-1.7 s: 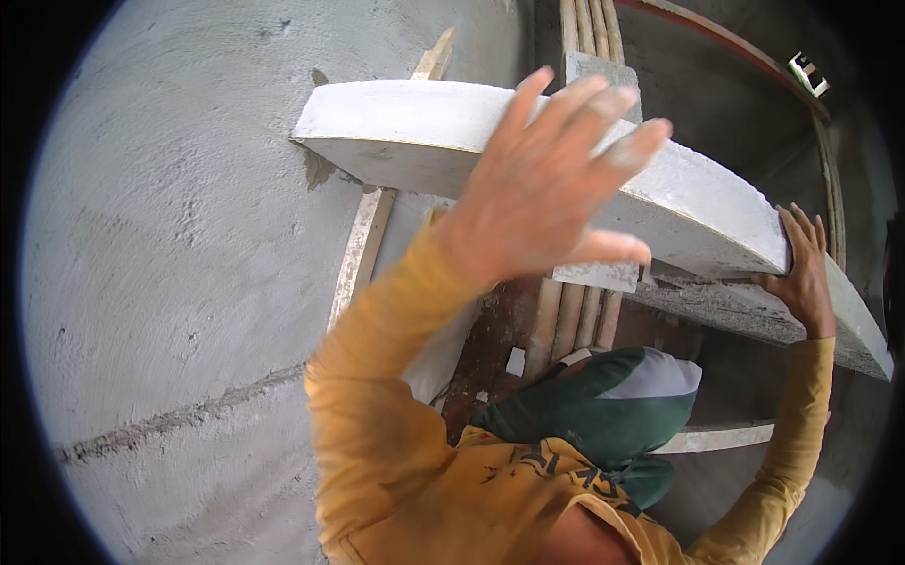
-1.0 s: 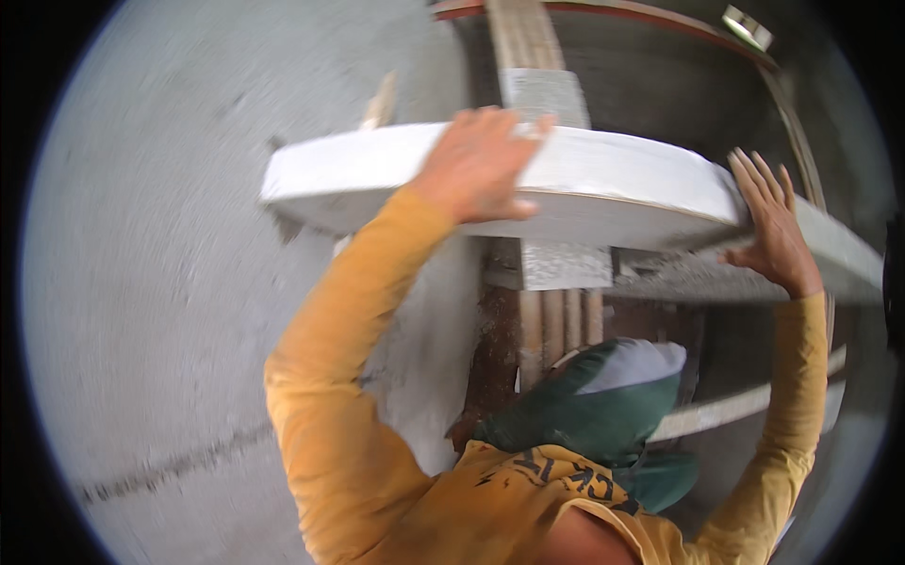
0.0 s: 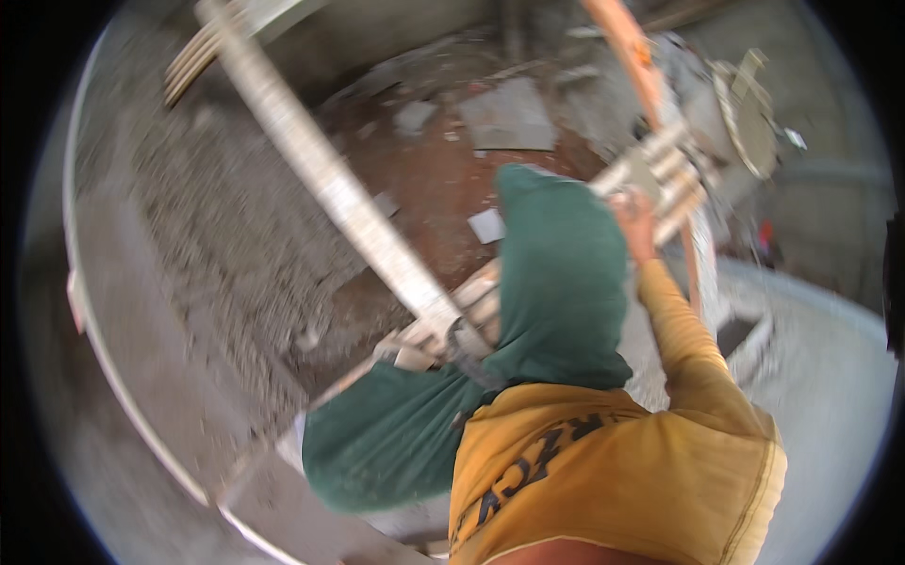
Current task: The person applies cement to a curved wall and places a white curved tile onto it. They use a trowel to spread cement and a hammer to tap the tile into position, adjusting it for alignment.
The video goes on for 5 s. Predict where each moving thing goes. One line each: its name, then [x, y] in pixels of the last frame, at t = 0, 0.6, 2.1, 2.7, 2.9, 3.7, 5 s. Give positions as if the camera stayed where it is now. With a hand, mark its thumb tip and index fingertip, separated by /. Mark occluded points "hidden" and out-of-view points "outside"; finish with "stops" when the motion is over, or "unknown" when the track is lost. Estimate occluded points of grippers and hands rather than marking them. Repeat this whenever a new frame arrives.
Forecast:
hatchet-style hammer with dark handle: hidden [693, 169] hidden outside [262, 55] [265, 438] [267, 434]
large white concrete block: [290, 520] [268, 494] [307, 532] [301, 513] [303, 514] [297, 512] [296, 509]
left hand: [332, 561]/[296, 563] [309, 517]/[279, 519] [330, 561]/[305, 564] [336, 550]/outside stops
right hand: [621, 206]/[625, 190] [667, 208]/[679, 209] [686, 171]/[701, 175] [568, 20]/[564, 4] [287, 58]/[274, 47] [275, 429]/[284, 426] [281, 432]/[280, 420]

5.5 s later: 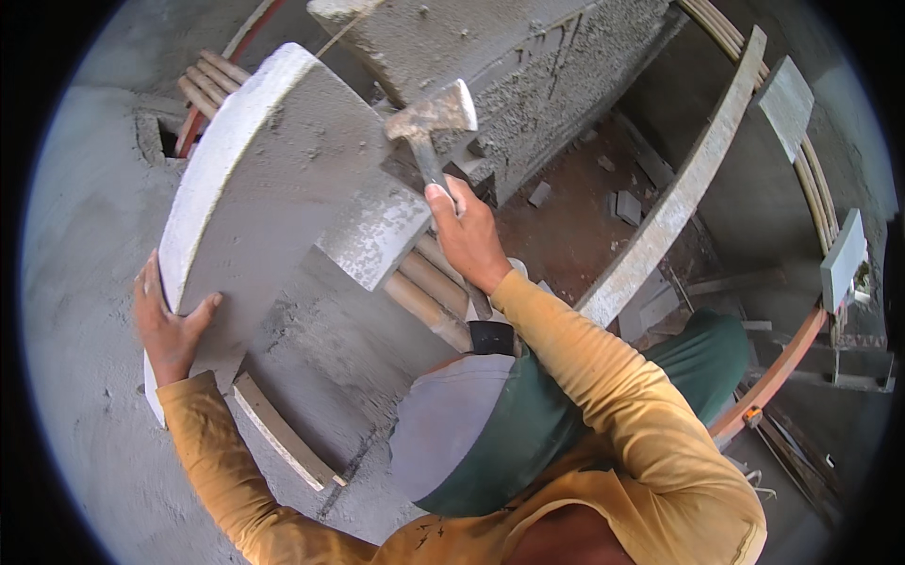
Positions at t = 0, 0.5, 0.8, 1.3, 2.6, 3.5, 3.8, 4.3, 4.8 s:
hatchet-style hammer with dark handle: [430, 164] [489, 148] [502, 74] [431, 18] [824, 417] [656, 413] [666, 409] [709, 388] [748, 365]
large white concrete block: [262, 205] [257, 213] [247, 220] [218, 266] hidden hidden hidden hidden [256, 237]
left hand: [210, 299]/[156, 250] [220, 304]/[159, 251] [229, 310]/[159, 254] [235, 285]/[168, 240] unknown
right hand: [437, 190]/[437, 185] [490, 181]/[486, 166] [505, 114]/[494, 96] [445, 47]/[430, 58] [856, 393]/[854, 389] [653, 415]/[648, 416] [657, 410]/[650, 413] [670, 401]/[662, 401] [728, 370]/[722, 372]

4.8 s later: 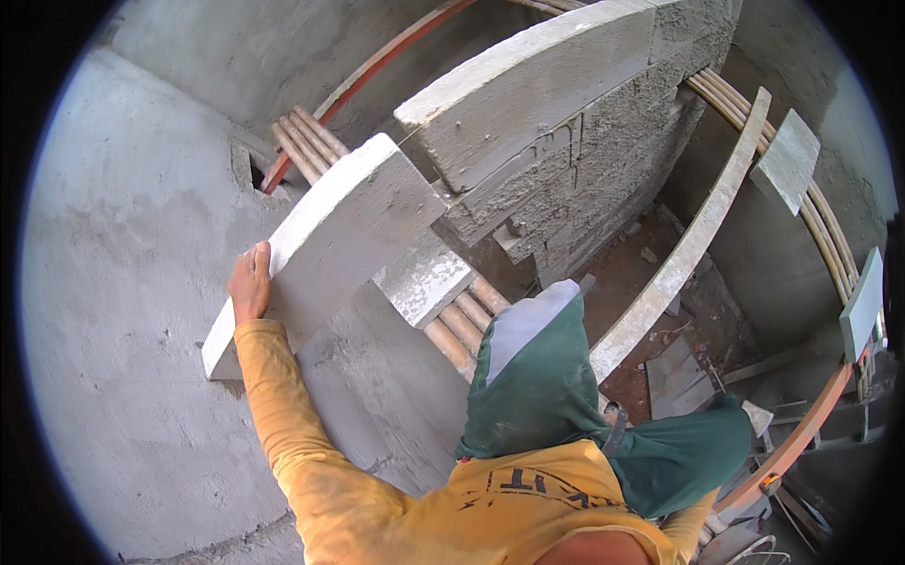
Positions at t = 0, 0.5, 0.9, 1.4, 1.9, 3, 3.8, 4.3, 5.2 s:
hatchet-style hammer with dark handle: [756, 420] [833, 331] [791, 335] [781, 344] [772, 332] [772, 324] [766, 324] [770, 320] [751, 329]
left hand: [261, 246]/[259, 248] [265, 252]/[260, 249] [258, 255]/[256, 252] [253, 257]/[253, 254] [266, 260]/[260, 258] [283, 281]/[259, 267] [276, 278]/[253, 265] [435, 338]/[425, 327] [363, 271]/[357, 273]
right hand: [734, 426]/[730, 430] [808, 342]/[811, 326] [775, 316]/[771, 313] [779, 325]/[774, 317] [773, 315]/[770, 306] [769, 308]/[764, 299] [763, 307]/[762, 297] [763, 306]/[761, 296] [754, 317]/[751, 307]

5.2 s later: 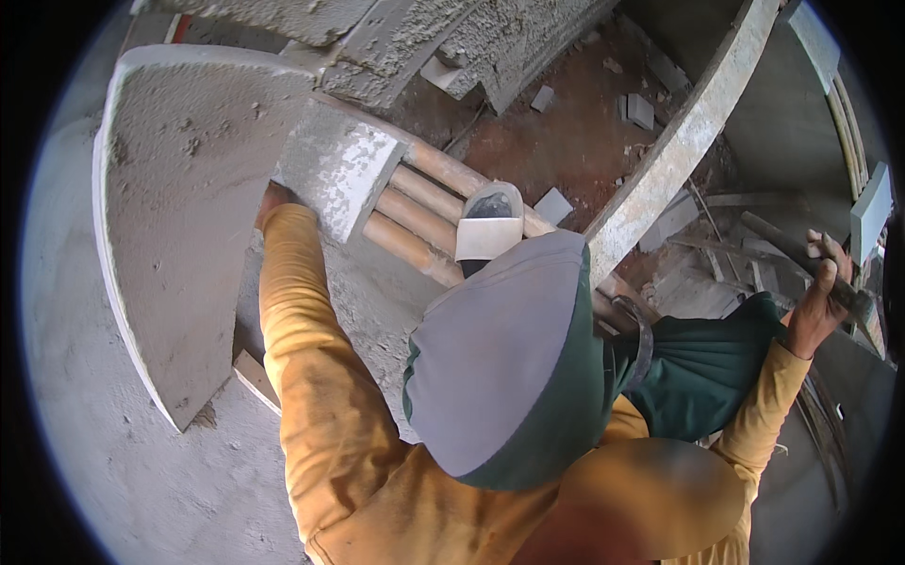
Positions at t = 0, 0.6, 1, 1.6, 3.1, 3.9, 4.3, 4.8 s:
hatchet-style hammer with dark handle: [820, 268] [812, 224] [766, 181] [578, 427] [164, 421] [160, 427] [172, 413] [176, 409]
rusty metal nail: hidden [370, 288] [282, 470] [159, 430] [179, 419] stops
left hand: [267, 183]/[263, 188] [369, 285]/[363, 277] [277, 457]/[282, 451] [154, 431]/[161, 422] [177, 409]/[177, 402] [176, 410]/[174, 401] stops
right hand: [828, 259]/[823, 235] [785, 205]/[781, 192] [726, 210]/[722, 186] [549, 517]/[592, 486] [178, 448]/[189, 424] [172, 457]/[176, 429] [180, 445]/[191, 422] [188, 440]/[202, 413]

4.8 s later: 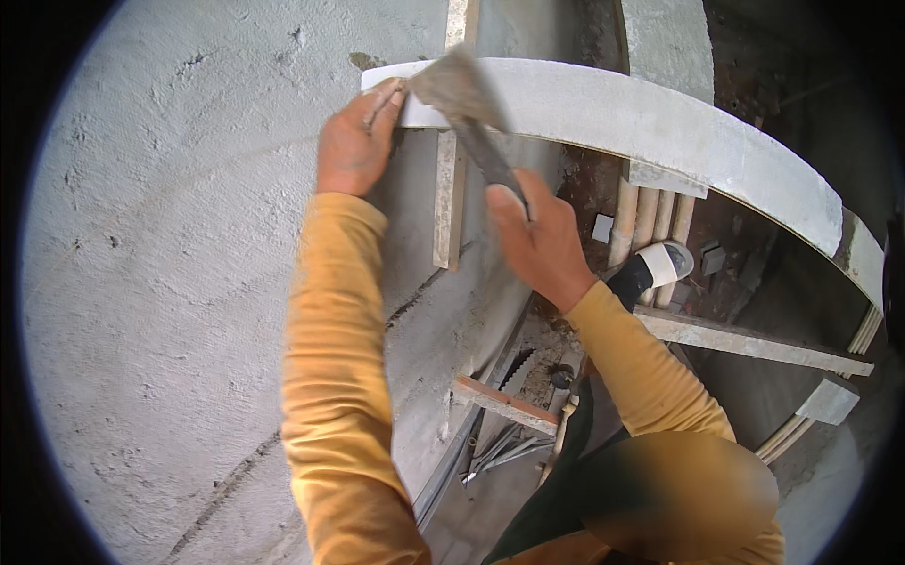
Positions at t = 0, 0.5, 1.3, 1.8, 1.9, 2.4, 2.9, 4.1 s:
hatchet-style hammer with dark handle: [477, 137] [602, 213] [607, 227] [501, 108] [480, 103] [545, 91] [483, 92] [440, 119]
rusty metal nail: [379, 106] [384, 88] [378, 80] [381, 74] stops
left hand: [391, 98]/[392, 81] [378, 119]/[382, 50] [356, 135]/[374, 53] [376, 123]/[370, 48] [376, 123]/[371, 49] [378, 119]/[371, 51] stops
right hand: [488, 195]/[502, 177] [600, 266]/[597, 245] [632, 282]/[628, 242] [553, 201]/[542, 159] [530, 189]/[519, 150] [535, 181]/[519, 134] [500, 177]/[495, 136] [498, 178]/[499, 161]

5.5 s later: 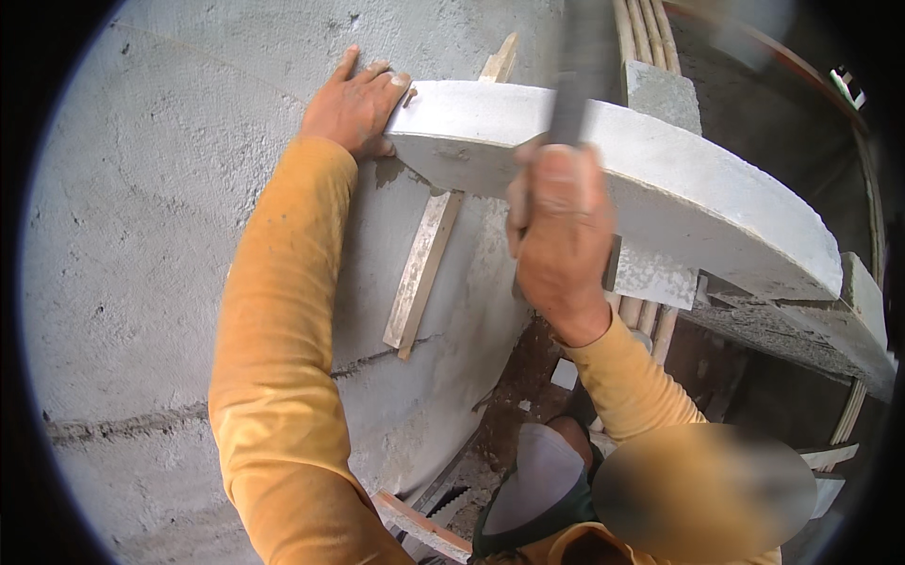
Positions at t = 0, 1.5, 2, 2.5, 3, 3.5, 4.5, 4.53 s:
hatchet-style hammer with dark handle: [577, 85] [493, 172] [450, 159] [509, 142] [596, 176] [431, 152] [554, 142] [552, 148]
right hand: [525, 168]/[509, 194] [490, 232]/[475, 261] [443, 205]/[435, 241] [468, 211]/[443, 247] [449, 197]/[434, 240] [428, 199]/[420, 241] [450, 198]/[433, 243] [452, 195]/[433, 240]

